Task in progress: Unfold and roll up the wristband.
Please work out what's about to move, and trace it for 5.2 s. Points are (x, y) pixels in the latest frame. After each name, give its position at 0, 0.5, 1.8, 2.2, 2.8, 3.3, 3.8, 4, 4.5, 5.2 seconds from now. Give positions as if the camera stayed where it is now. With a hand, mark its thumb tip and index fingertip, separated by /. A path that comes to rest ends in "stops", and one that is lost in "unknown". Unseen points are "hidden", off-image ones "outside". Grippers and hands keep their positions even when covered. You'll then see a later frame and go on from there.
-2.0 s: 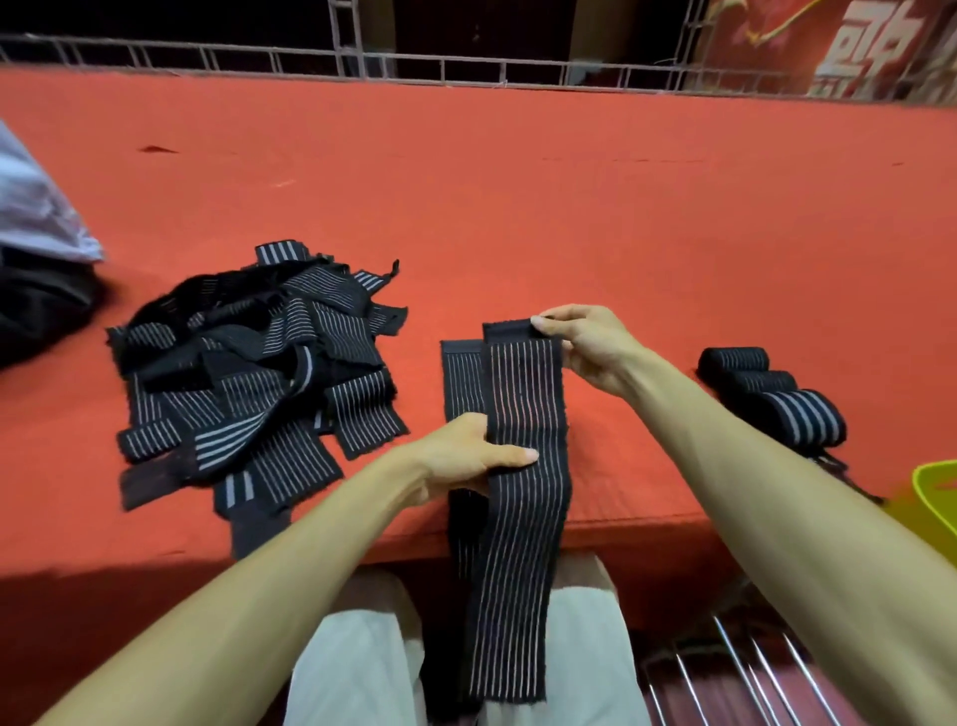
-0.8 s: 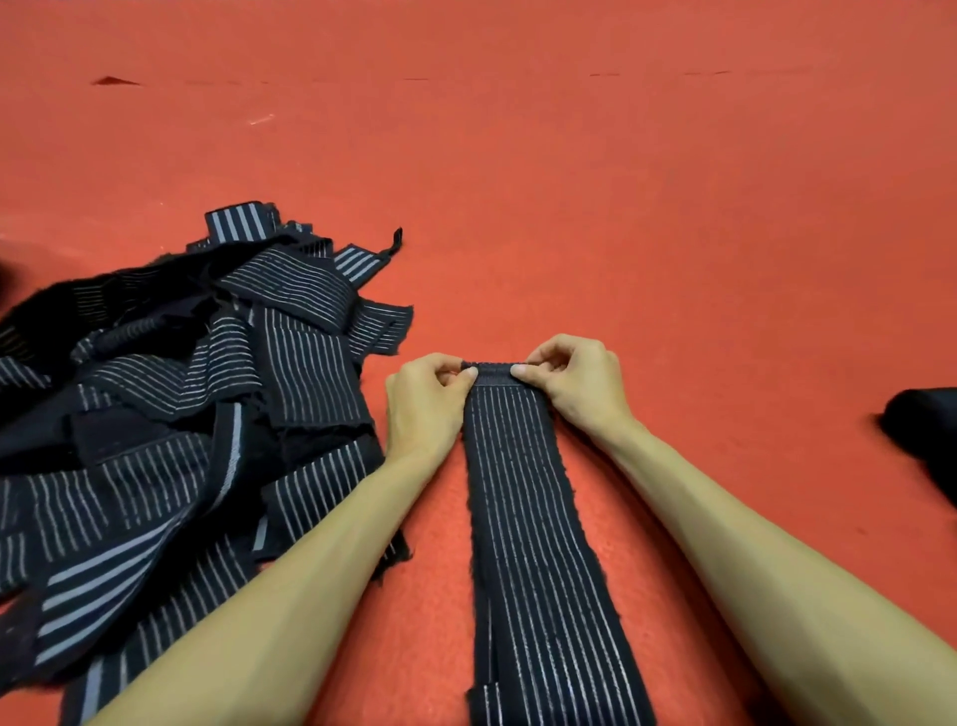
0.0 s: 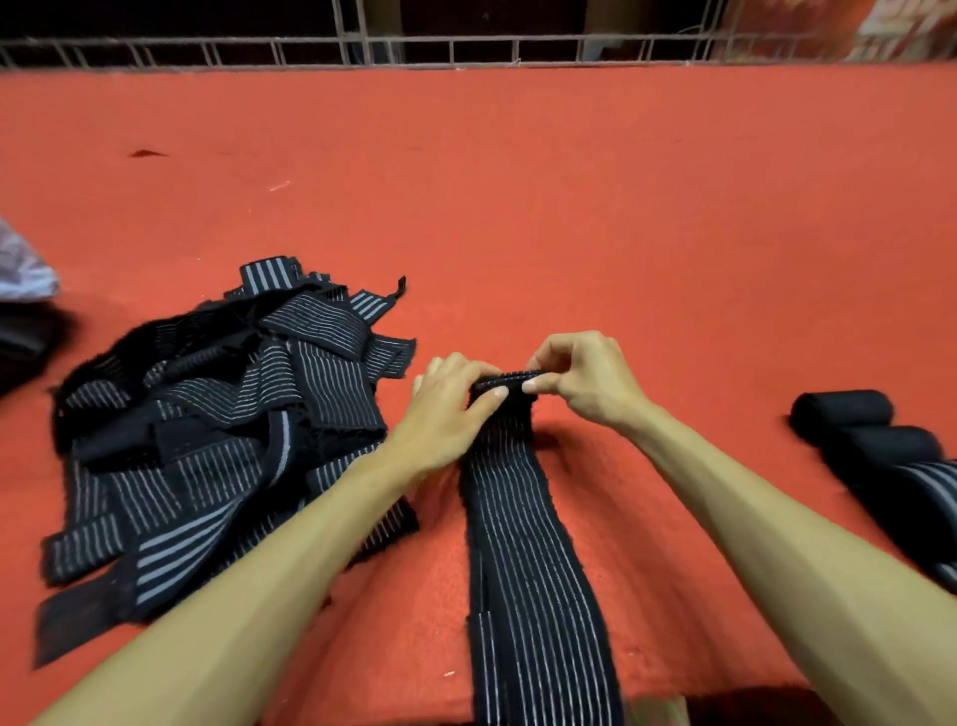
black striped wristband: (531, 546) (598, 641) (512, 569) (508, 569) (515, 578) (509, 579) (511, 576) stops
left hand: (501, 384)/(506, 375) (593, 420)/(623, 436) (490, 438)/(496, 422) (486, 443)/(490, 428) (494, 427)/(498, 430) (474, 437)/(488, 433) (494, 437)/(493, 414) (477, 421)/(491, 437) (494, 449)/(496, 421) (499, 443)/(501, 428)
right hand: (522, 386)/(529, 379) (644, 405)/(664, 416) (512, 446)/(523, 431) (507, 424)/(503, 448) (511, 451)/(513, 432) (503, 442)/(498, 426) (509, 448)/(517, 431) (506, 456)/(517, 441) (519, 422)/(506, 441) (530, 462)/(524, 445)

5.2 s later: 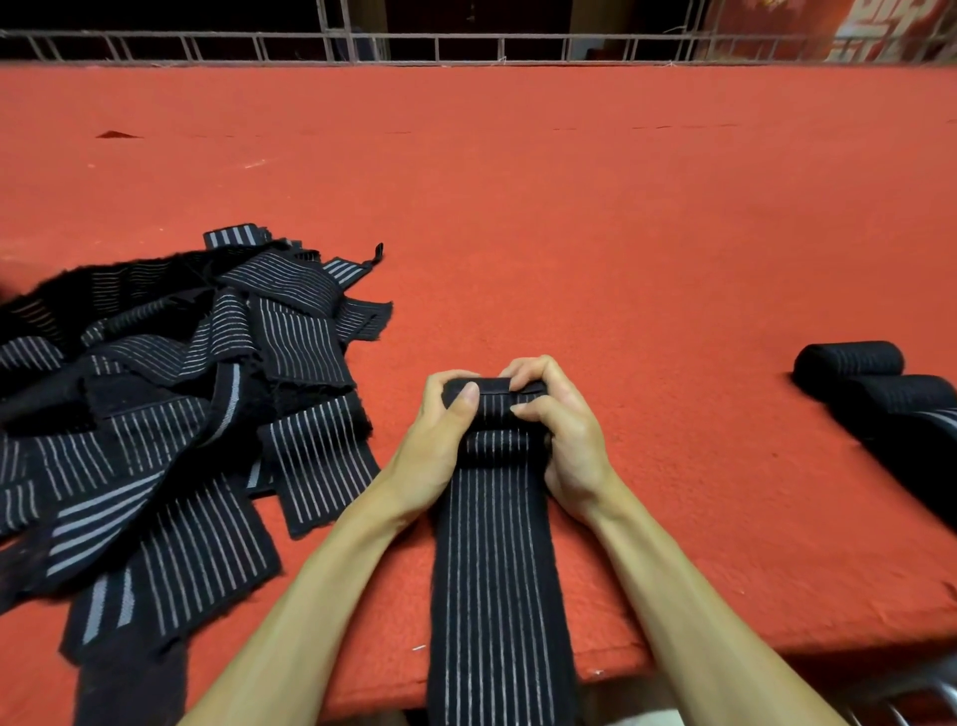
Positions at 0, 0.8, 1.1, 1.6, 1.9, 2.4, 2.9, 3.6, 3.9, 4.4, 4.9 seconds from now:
black striped wristband: (496, 531) (493, 498) (479, 489) (490, 479) (490, 462) (483, 438) (488, 437) (493, 412) (499, 404) (505, 396) (713, 298)
left hand: (480, 386)/(483, 376) (463, 387)/(457, 358) (429, 381)/(426, 351) (489, 411)/(485, 371) (464, 377)/(472, 358) (469, 398)/(469, 371) (474, 381)/(476, 366) (476, 431)/(481, 387) (481, 400)/(475, 359) (498, 407)/(483, 363) (714, 304)/(705, 275)
right hand: (515, 411)/(509, 392) (471, 415)/(486, 371) (466, 446)/(478, 365) (495, 382)/(490, 383) (499, 404)/(510, 364) (502, 377)/(491, 370) (507, 412)/(502, 381) (501, 382)/(498, 377) (517, 409)/(520, 372) (530, 401)/(528, 365) (796, 278)/(787, 264)

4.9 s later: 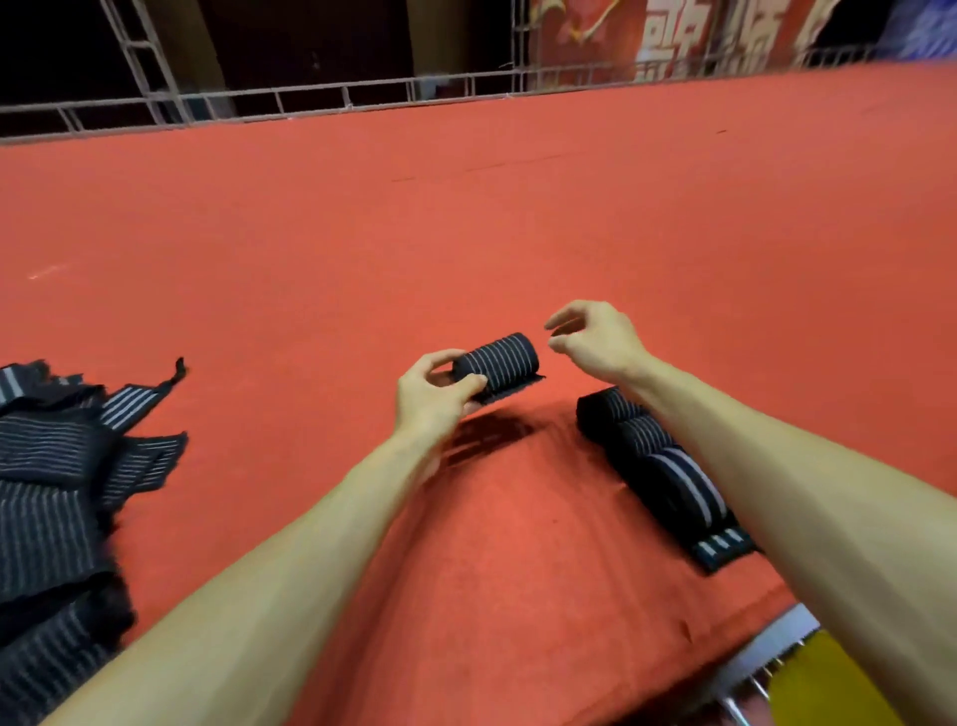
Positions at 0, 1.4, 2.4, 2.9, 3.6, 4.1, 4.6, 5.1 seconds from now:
black striped wristband: (496, 365) (593, 379) stops
black striped wristband: hidden outside (8, 565) (244, 597) (201, 566) (186, 559) (249, 577) (260, 580)
left hand: (482, 383)/(470, 357) (55, 600)/(90, 572) (34, 620)/(27, 530) (218, 600)/(254, 566) (64, 517)/(69, 469) (37, 532)/(49, 487) (90, 538)/(124, 509) (240, 509)/(254, 495)
right hand: (550, 342)/(542, 329) (233, 541)/(226, 524) (150, 526)/(132, 493) (334, 526)/(292, 511) (159, 491)/(194, 472) (95, 474)/(144, 493) (270, 514)/(266, 522) (274, 510)/(270, 514)

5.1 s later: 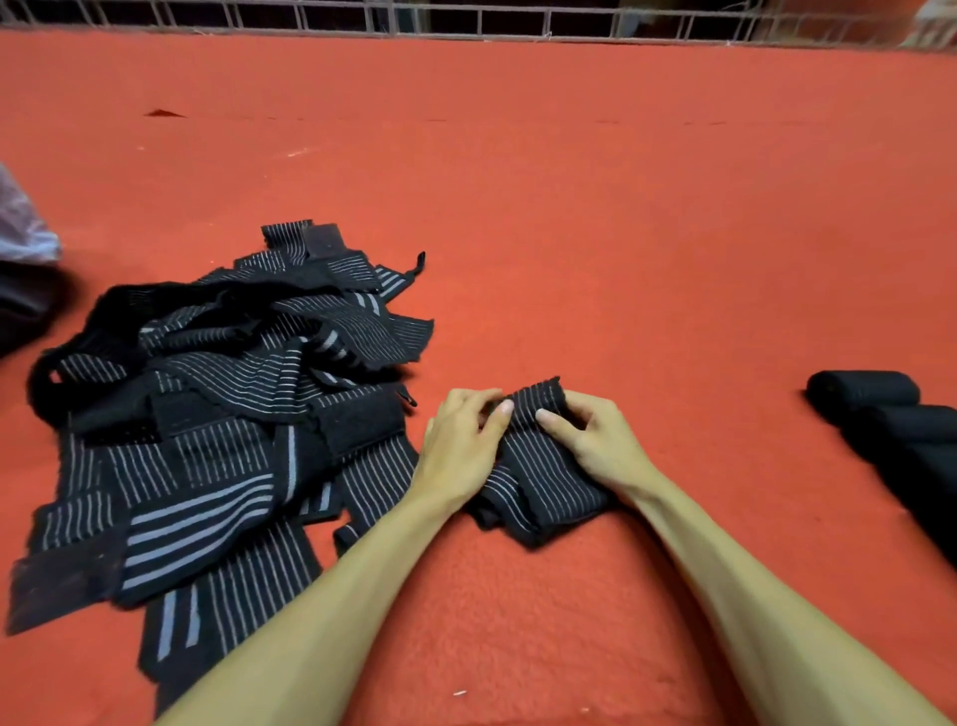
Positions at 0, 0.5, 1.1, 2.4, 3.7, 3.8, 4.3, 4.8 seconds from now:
black striped wristband: (538, 467) (554, 482) (647, 468) (956, 540) (663, 549) (669, 559) (652, 498) (652, 498)
left hand: (508, 401)/(510, 393) (509, 420)/(511, 414) (566, 403)/(586, 319) (875, 540)/(889, 534) (588, 438)/(586, 421) (568, 435)/(569, 411) (335, 429)/(347, 404) (330, 434)/(348, 402)
right hand: (534, 411)/(526, 414) (544, 386)/(555, 428) (663, 363)/(655, 336) (832, 250)/(815, 296) (610, 363)/(629, 341) (608, 360)/(614, 345) (417, 421)/(426, 414) (405, 408)/(404, 421)

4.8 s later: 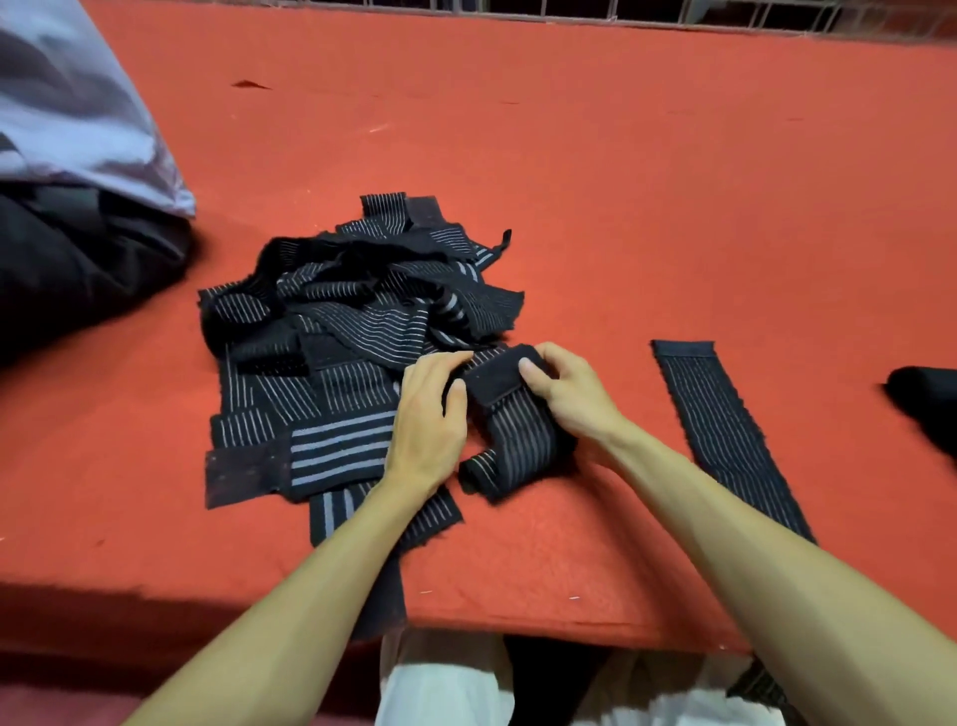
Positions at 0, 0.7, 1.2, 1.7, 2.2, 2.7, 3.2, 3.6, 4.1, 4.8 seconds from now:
black striped wristband: (513, 419) (620, 444) (560, 445) (568, 423) (601, 425) (755, 499) outside outside (753, 598) (633, 505)
left hand: (456, 379)/(469, 355) (530, 407)/(548, 405) (497, 357)/(512, 327) (479, 388)/(511, 379) (568, 393)/(557, 372) (701, 390)/(706, 364) (804, 471)/(879, 372) (840, 467)/(826, 459) (751, 493)/(763, 500) (622, 422)/(594, 428)
right hand: (515, 364)/(517, 374) (656, 431)/(692, 454) (518, 371)/(535, 389) (554, 384)/(574, 396) (593, 375)/(595, 370) (711, 326)/(709, 352) outside outside (770, 294)/(789, 320) (616, 348)/(628, 342)

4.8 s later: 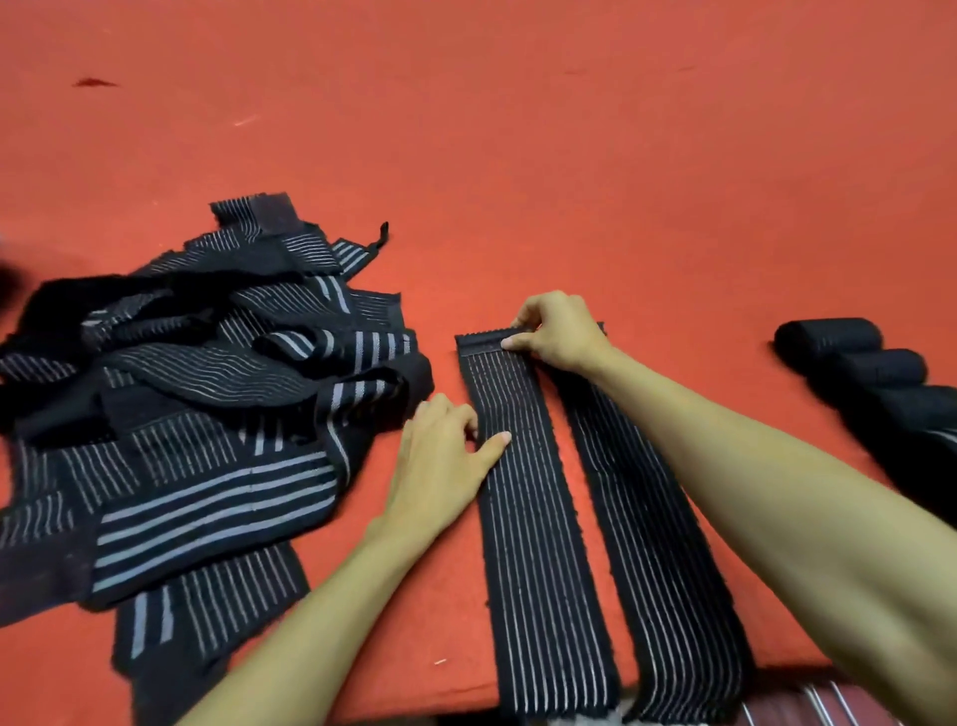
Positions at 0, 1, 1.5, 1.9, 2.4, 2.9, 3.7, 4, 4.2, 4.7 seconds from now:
black striped wristband: (658, 531) (636, 513) (661, 503) (765, 567) (572, 593) (536, 547) (526, 483) (529, 492) (529, 508) outside
black striped wristband: (534, 516) (524, 560) (524, 560) (524, 560) (524, 560) (524, 560) hidden hidden hidden hidden
left hand: (507, 432)/(473, 445) (597, 418)/(586, 415) (646, 446)/(596, 394) (758, 528)/(744, 505) (568, 552)/(574, 537) (469, 380)/(472, 371) (467, 336)/(463, 329) (475, 336)/(472, 336) (504, 343)/(505, 331) (610, 376)/(641, 411)
right hand: (502, 344)/(516, 335) (591, 322)/(593, 322) (669, 289)/(682, 284) (678, 274)/(664, 264) (606, 357)/(611, 356) (517, 378)/(522, 373) (502, 337)/(505, 329) (508, 337)/(510, 335) (529, 334)/(531, 329) (676, 376)/(713, 384)

